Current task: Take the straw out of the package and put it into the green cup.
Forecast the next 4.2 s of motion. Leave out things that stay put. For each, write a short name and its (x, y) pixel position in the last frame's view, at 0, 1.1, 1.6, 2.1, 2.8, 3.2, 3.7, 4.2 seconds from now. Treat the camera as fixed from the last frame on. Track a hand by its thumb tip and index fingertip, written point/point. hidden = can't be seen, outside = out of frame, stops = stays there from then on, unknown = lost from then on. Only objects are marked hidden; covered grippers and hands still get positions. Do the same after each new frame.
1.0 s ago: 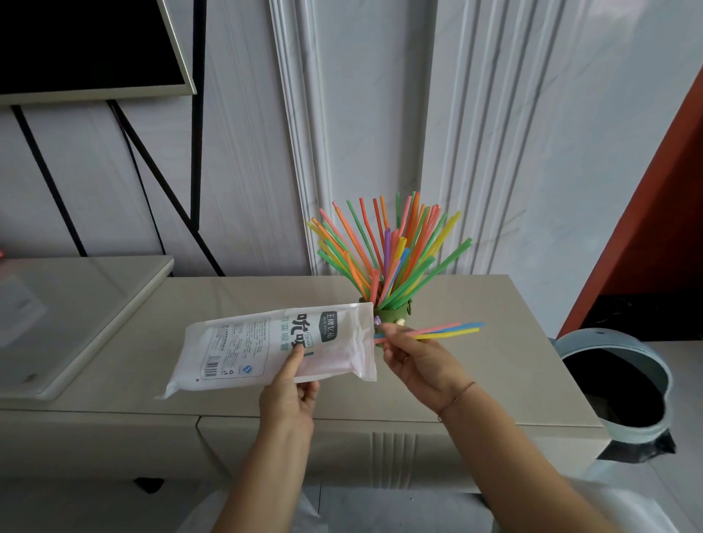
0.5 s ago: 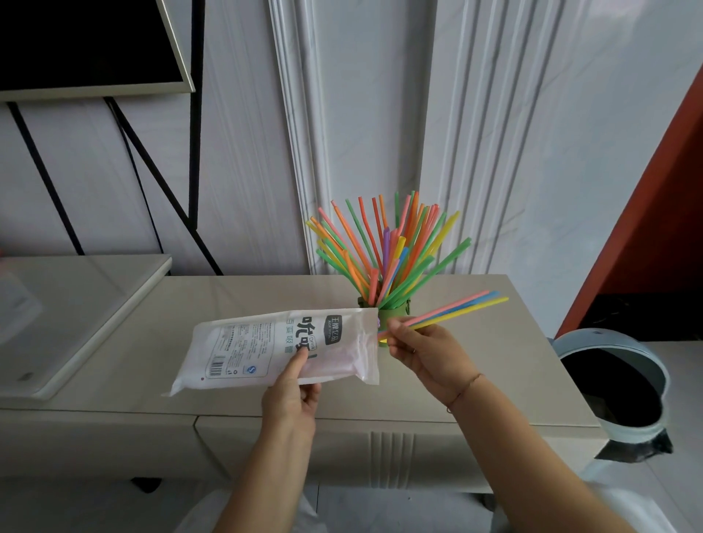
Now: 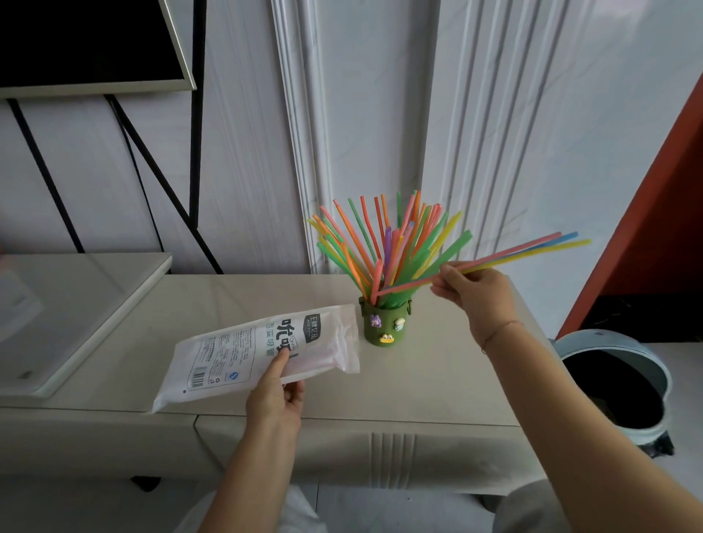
white plastic straw package: (259, 355) (267, 345) (252, 326) (272, 278) (242, 341) (271, 342) (256, 348) (259, 347)
bunch of pink, blue and yellow straws: (481, 263) (431, 269) (434, 268) (434, 268) (434, 268) (434, 268) (434, 268) hidden
bunch of purple and pink straws: hidden hidden hidden hidden (370, 340) (401, 335) (460, 286) (470, 264)
left hand: (293, 344)/(287, 352) (297, 340)/(290, 346) (298, 329)/(283, 327) (317, 315)/(306, 307) (282, 336)/(274, 343) (303, 339)/(296, 346) (277, 345)/(282, 351) (277, 348)/(282, 353)
right hand: (443, 266)/(441, 268) (416, 290)/(411, 295) (385, 345)/(382, 348) (359, 353)/(351, 356) (406, 330)/(401, 330) (388, 333)/(379, 331) (461, 275)/(453, 277) (470, 252)/(467, 253)

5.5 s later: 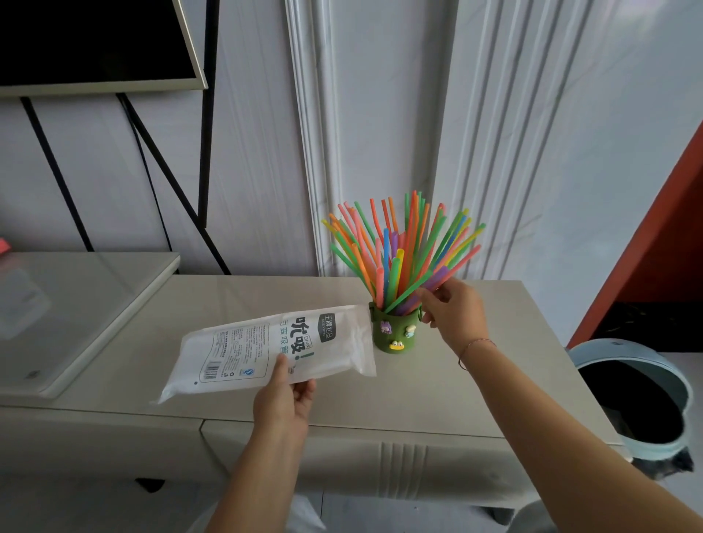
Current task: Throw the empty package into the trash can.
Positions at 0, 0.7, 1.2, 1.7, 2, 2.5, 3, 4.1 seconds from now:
white plastic straw package: (272, 351) (338, 429) (351, 386) (366, 436) (393, 408) (575, 409) (698, 441) (613, 402)
left hand: (291, 352)/(296, 357) (325, 417)/(330, 407) (311, 407)/(320, 401) (342, 437)/(342, 424) (366, 403)/(370, 399) (540, 408)/(545, 410) (616, 371)/(613, 375) (583, 342)/(583, 345)
right hand: (424, 292)/(422, 297) (372, 360)/(359, 390) (381, 391)/(364, 383) (414, 359)/(390, 353) (409, 400)/(402, 395) (612, 426)/(597, 420) outside (630, 401)/(643, 400)

